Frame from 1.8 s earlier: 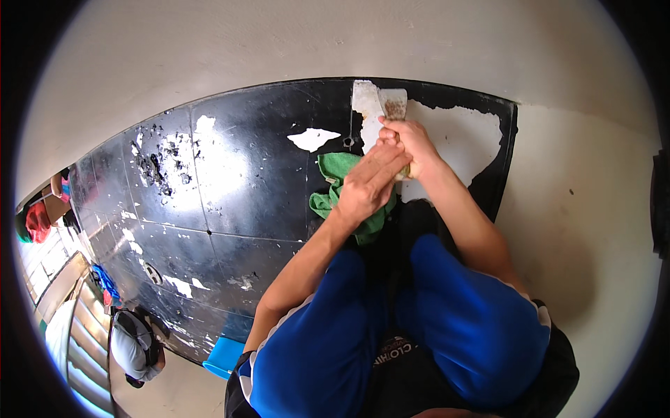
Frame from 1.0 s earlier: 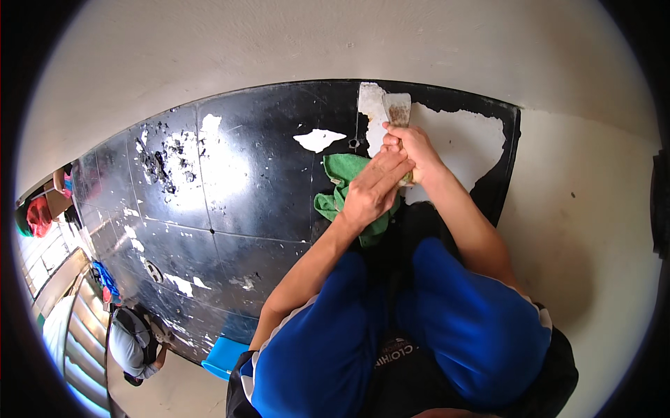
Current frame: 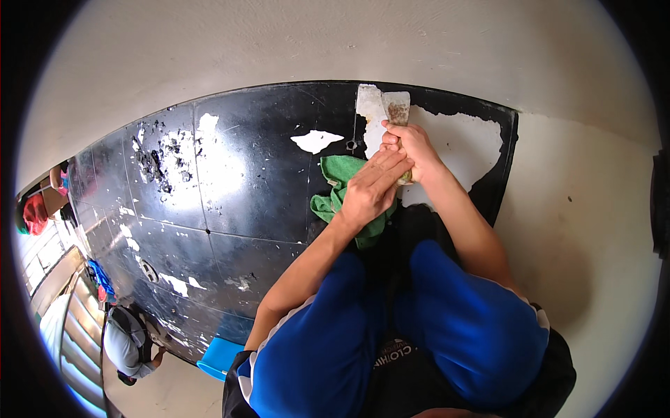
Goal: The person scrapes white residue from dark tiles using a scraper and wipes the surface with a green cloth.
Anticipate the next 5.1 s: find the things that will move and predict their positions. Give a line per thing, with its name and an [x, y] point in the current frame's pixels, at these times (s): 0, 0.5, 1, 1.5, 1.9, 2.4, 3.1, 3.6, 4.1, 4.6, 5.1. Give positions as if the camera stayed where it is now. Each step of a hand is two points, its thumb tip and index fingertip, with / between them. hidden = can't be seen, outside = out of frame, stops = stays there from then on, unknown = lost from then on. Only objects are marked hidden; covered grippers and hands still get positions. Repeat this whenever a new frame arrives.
metal scraper with wooden handle: [399, 134] [399, 133] [395, 128] [399, 132] [394, 127] [399, 148] [418, 156] [409, 152] [415, 139] stops
left hand: [395, 179]/[410, 162] [391, 178]/[408, 160] [390, 174]/[405, 154] [390, 177]/[405, 159] [386, 174]/[402, 155] [391, 201]/[405, 183] [389, 225]/[390, 202] [378, 151]/[380, 152] [402, 121]/[410, 137] stops
right hand: [388, 126]/[382, 126] [384, 123]/[382, 125] [383, 120]/[380, 121] [384, 124]/[380, 124] [380, 120]/[378, 120] [389, 144]/[386, 144] [412, 160]/[421, 135] [390, 194]/[396, 152] [414, 167]/[417, 142] [419, 160]/[420, 144] [413, 161]/[415, 148]

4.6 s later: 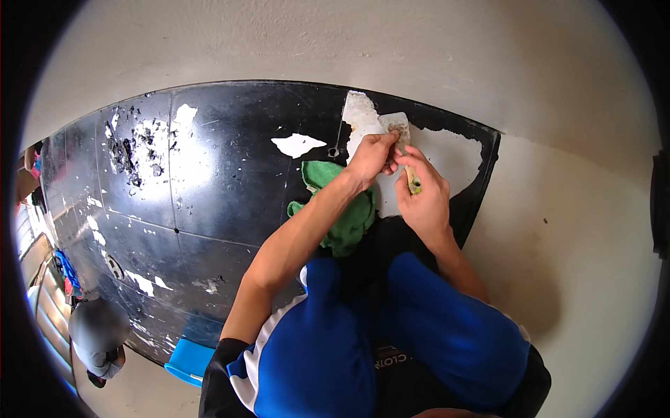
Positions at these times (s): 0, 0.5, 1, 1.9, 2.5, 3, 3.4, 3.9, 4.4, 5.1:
metal scraper with wooden handle: [403, 149] [400, 148] [397, 144] [394, 141] [389, 139] [386, 140] [367, 138] [399, 154] [383, 146] [398, 157]
left hand: [395, 130]/[400, 150] [392, 131]/[397, 150] [389, 125]/[395, 146] [387, 121]/[393, 145] [366, 124]/[373, 150] [357, 223]/[344, 231] [358, 219]/[350, 224] stops
right hand: [402, 173]/[405, 157] [396, 174]/[400, 162] [394, 169]/[399, 158] [390, 166]/[396, 153] [385, 165]/[391, 153] [378, 162]/[388, 152] [356, 165]/[364, 154] [394, 179]/[398, 161] [381, 172]/[386, 153] [390, 187]/[397, 170]

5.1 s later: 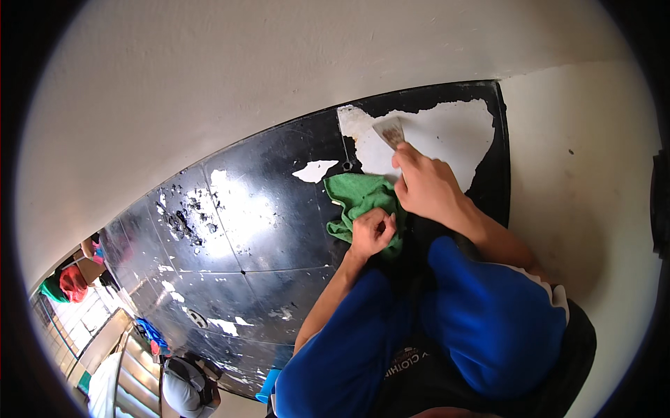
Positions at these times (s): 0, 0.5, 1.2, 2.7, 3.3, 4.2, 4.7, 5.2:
metal scraper with wooden handle: [399, 149] [388, 129] [372, 143] [371, 142] [368, 145] [369, 142] [383, 133] [410, 132]
right hand: [402, 179]/[402, 162] [398, 162]/[394, 150] [376, 173]/[374, 157] [369, 167]/[374, 153] [366, 175]/[372, 156] [378, 168]/[375, 148] [395, 154]/[389, 131] [415, 157]/[414, 131]

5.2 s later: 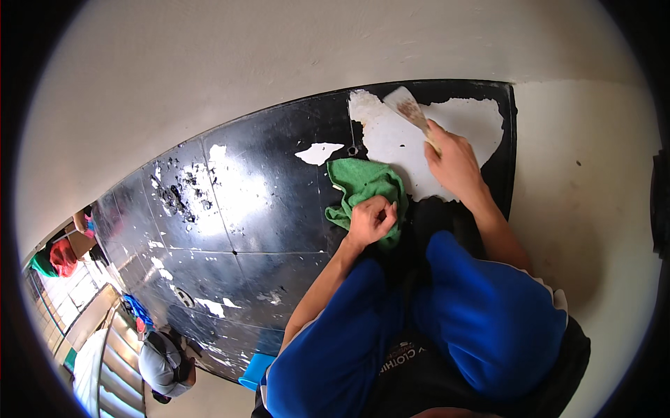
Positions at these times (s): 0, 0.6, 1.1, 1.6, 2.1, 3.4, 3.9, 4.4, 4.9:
metal scraper with wooden handle: [421, 122] [399, 149] [395, 169] [407, 149] [377, 135] [368, 125] stops
green cloth: [366, 199] [363, 188] [370, 112] [286, 161] [380, 218] stops
left hand: [393, 206]/[386, 215] [389, 218]/[391, 184] [385, 125]/[389, 96] [296, 185]/[286, 155] [386, 242]/[398, 214] stops
right hand: [423, 148]/[425, 123] [412, 172]/[411, 146] [416, 196]/[412, 165] [417, 185]/[412, 149] [377, 167]/[379, 130] [365, 156]/[368, 126] [363, 169]/[365, 141] [358, 164]/[362, 143] [358, 163]/[362, 142]

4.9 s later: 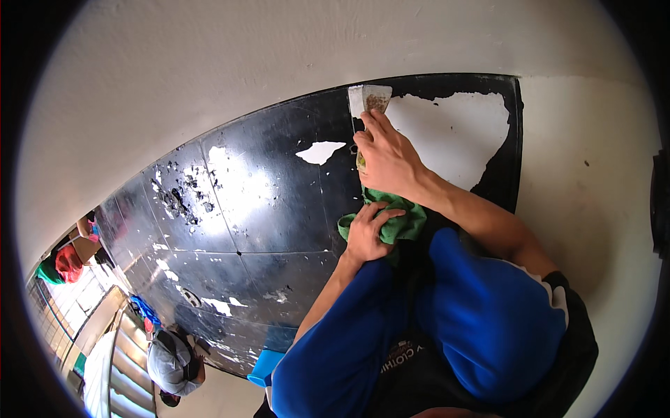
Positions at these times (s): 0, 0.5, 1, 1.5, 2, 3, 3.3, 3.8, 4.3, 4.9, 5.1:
right hand: [359, 163]/[363, 140] [366, 163]/[365, 141] [370, 162]/[370, 142] [376, 160]/[372, 140] [373, 161]/[371, 141] [374, 159]/[373, 141] [374, 158]/[372, 140] [374, 160]/[373, 141] [377, 161]/[375, 141] [375, 160]/[370, 139] [372, 158]/[371, 139]

